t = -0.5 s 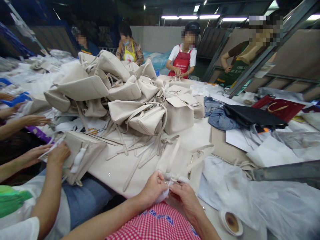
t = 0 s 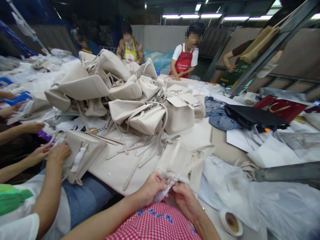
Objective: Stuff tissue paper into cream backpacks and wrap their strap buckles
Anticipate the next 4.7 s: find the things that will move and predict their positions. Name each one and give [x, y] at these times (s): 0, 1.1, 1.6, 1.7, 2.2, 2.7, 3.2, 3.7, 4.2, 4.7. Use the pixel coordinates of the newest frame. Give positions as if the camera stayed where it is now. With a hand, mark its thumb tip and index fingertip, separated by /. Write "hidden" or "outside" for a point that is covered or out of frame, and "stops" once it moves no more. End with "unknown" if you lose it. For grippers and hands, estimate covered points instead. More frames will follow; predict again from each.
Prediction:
cream backpack: [180, 170] [182, 167] [182, 170] [183, 169] [184, 175] [184, 179] [185, 162] [178, 150] [177, 160] [178, 160]
white tissue paper piece: [165, 189] [167, 186] [164, 192] [164, 192] [184, 184] hidden hidden hidden hidden hidden
left hand: [169, 188]/[161, 179] [171, 186]/[166, 180] [159, 173]/[161, 170] [159, 177]/[165, 170] [176, 173]/[180, 175] [203, 199]/[204, 194] [170, 162]/[166, 159] [167, 159]/[163, 160] [171, 155]/[166, 160] [172, 156]/[166, 161]
right hand: [174, 187]/[170, 179] [177, 181]/[173, 169] [178, 192]/[180, 191] [189, 194]/[189, 201] [212, 173]/[200, 177] [201, 164]/[195, 163] [178, 163]/[171, 161] [170, 151]/[163, 146] [228, 220]/[232, 221] [228, 189]/[223, 182]

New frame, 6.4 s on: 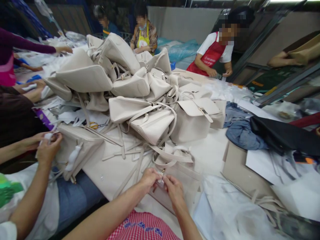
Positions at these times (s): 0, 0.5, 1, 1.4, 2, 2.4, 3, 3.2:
left hand: [158, 168]/[159, 167] [161, 176]/[157, 174] [161, 178]/[159, 174] [161, 179]/[159, 177] [159, 176]/[160, 177] [162, 176]/[159, 177] [162, 175]/[159, 177] [163, 174]/[159, 176]

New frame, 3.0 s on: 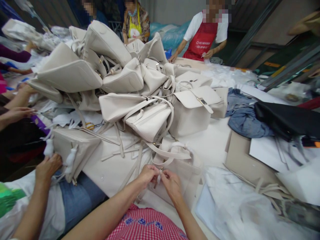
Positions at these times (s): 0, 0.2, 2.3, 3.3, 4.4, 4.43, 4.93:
cream backpack: [179, 177] [179, 179] [176, 181] [179, 183] stops
left hand: [162, 173]/[159, 174] [163, 171]/[159, 174] [164, 171]/[163, 175] [161, 177]/[164, 170] [163, 173]/[158, 173] stops
right hand: [162, 173]/[161, 178] [163, 170]/[161, 176] outside unknown

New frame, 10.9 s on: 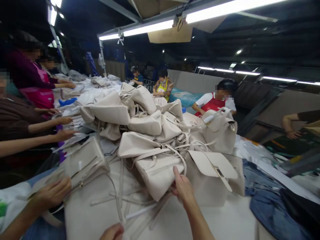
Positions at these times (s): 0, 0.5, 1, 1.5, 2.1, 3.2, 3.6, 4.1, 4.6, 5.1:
cream backpack: [159, 172] [158, 192] outside outside outside outside outside outside outside outside
right hand: [176, 174]/[172, 181] [171, 198]/[169, 207] unknown

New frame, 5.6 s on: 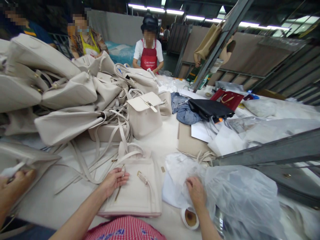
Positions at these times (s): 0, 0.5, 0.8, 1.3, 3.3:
white tissue paper piece: [188, 183] [179, 182] [171, 181] [126, 174] [123, 178]

